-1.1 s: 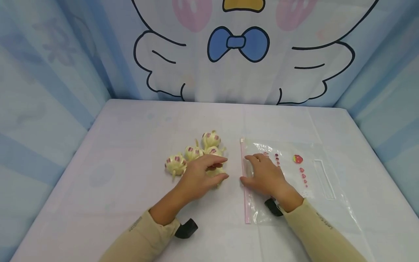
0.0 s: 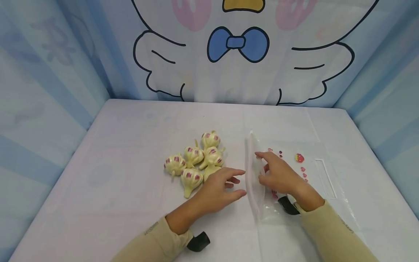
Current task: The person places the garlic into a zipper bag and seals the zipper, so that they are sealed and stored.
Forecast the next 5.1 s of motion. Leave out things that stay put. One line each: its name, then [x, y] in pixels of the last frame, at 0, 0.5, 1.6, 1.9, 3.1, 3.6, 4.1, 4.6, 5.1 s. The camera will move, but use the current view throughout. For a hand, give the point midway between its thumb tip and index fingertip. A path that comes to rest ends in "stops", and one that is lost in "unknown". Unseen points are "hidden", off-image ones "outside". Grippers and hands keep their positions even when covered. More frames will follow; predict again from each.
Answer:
clear zipper bag with pink strip: [298, 180] [297, 178] [287, 169] [281, 162] [277, 157] [279, 156] [277, 159] [275, 156] [276, 154]
left hand: [246, 181] [255, 172] [255, 171] [254, 169] [252, 166] [252, 164] [247, 163] [249, 162] [253, 165]
right hand: [258, 164] [260, 163] [273, 159] [283, 152] [295, 142] [293, 144] [295, 154] [288, 151] [286, 148]

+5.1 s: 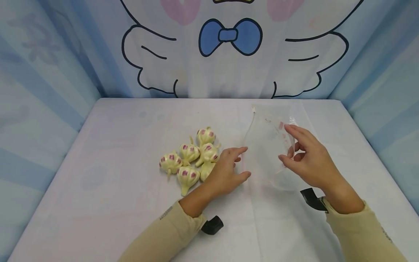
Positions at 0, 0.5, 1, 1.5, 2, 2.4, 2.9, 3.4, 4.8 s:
garlic bulb with purple spots: [188, 176] [188, 176] [188, 176] [188, 176] [190, 179] [191, 179] [187, 176] [188, 171] [241, 152]
left hand: [249, 160] [223, 157] [196, 163] [191, 171] [191, 173] [192, 175] [189, 175] [189, 170] [239, 152]

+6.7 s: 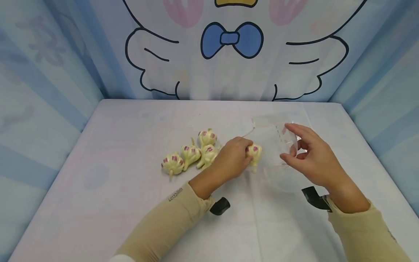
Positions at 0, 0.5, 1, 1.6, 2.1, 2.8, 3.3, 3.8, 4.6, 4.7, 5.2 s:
garlic bulb with purple spots: [253, 153] [255, 152] [273, 152] stops
left hand: [253, 150] [254, 149] [253, 148] [251, 149] [253, 151] [253, 155] [251, 153] [226, 154] [210, 164] [209, 165] [210, 169]

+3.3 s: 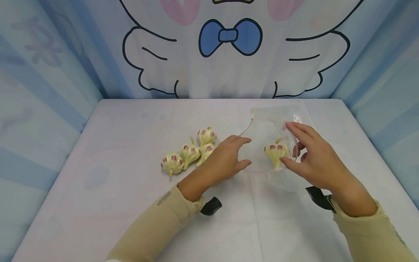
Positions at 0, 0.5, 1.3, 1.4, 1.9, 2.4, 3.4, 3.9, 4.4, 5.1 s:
clear zipper bag with pink strip: [274, 148] [270, 148] [268, 149] [268, 149] [268, 149] [267, 151] [264, 153] [259, 154] [255, 156] [255, 157]
garlic bulb with purple spots: hidden [212, 174] [212, 174] [211, 173] [215, 175] [234, 166] [259, 160] [259, 160] [259, 157] [259, 161]
left hand: [251, 151] [226, 153] [210, 163] [209, 164] [210, 168] [219, 166] [251, 163] [252, 162] [253, 158] [251, 158]
right hand: [284, 143] [282, 143] [280, 142] [280, 142] [280, 142] [277, 143] [274, 143] [269, 145] [263, 148] [263, 147]

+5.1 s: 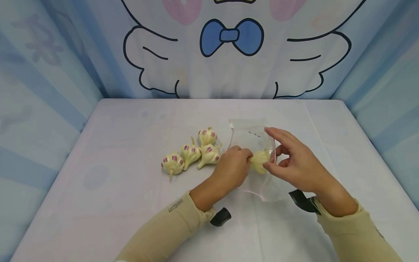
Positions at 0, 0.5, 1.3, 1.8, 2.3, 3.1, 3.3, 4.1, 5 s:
left hand: [252, 159] [258, 163] [241, 158] [197, 154] [172, 157] [174, 162] [174, 164] [175, 162] [180, 161]

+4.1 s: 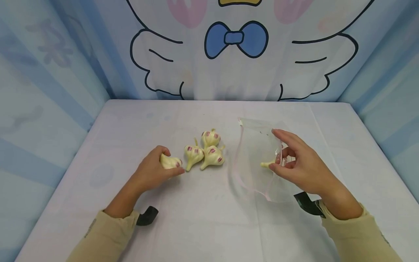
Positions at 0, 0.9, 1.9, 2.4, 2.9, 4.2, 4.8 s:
garlic bulb with purple spots: [171, 163] [179, 161] [195, 164] [215, 162] [240, 164] [254, 166] [259, 166]
left hand: [178, 162] [183, 162] [196, 165] [213, 164] [236, 164] [246, 166] [253, 173]

